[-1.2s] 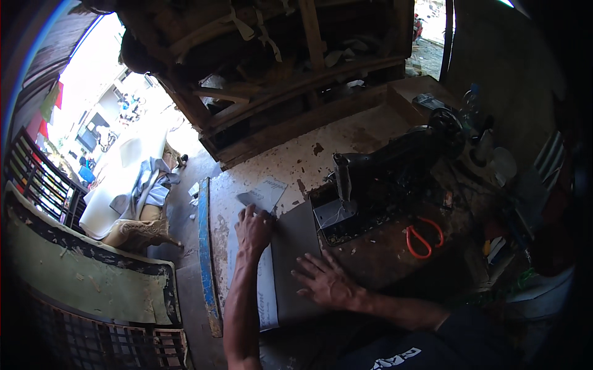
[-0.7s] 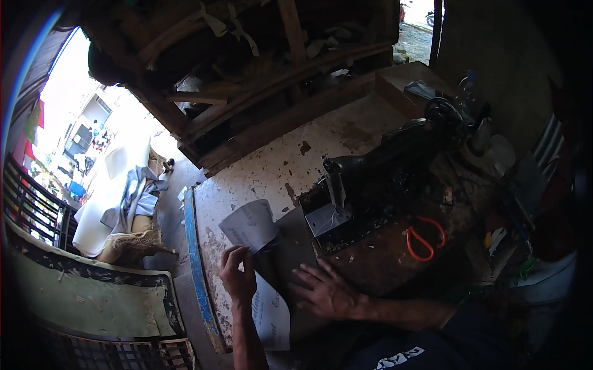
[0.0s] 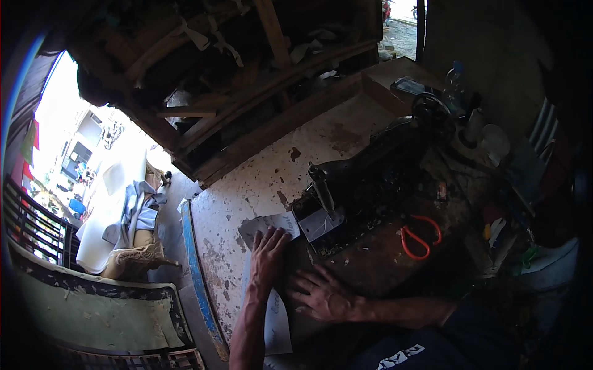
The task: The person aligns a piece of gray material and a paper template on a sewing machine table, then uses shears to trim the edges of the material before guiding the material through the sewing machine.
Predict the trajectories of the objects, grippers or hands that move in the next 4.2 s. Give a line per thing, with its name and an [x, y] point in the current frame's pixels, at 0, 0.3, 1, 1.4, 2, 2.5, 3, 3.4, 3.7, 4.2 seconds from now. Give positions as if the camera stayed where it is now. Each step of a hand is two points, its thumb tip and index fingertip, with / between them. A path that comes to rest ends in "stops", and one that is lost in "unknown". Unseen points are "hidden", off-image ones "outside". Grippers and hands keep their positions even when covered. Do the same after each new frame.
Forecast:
dark gray material piece: [296, 280] [296, 280] [296, 280] [296, 280] [296, 280] [301, 292] [310, 285] [351, 288] [360, 281] [359, 279]
white printed paper template: [266, 284] [261, 285] [261, 283] [261, 282] [263, 285] [269, 285] [279, 282] [316, 289] [322, 287] [319, 286]
left hand: [280, 246]/[287, 233] [279, 250]/[286, 235] [279, 250]/[286, 235] [279, 250]/[285, 236] [287, 249]/[287, 237] [293, 245]/[292, 233] [295, 243]/[297, 233] [341, 264]/[338, 250] [342, 258]/[337, 239] [340, 254]/[335, 231]

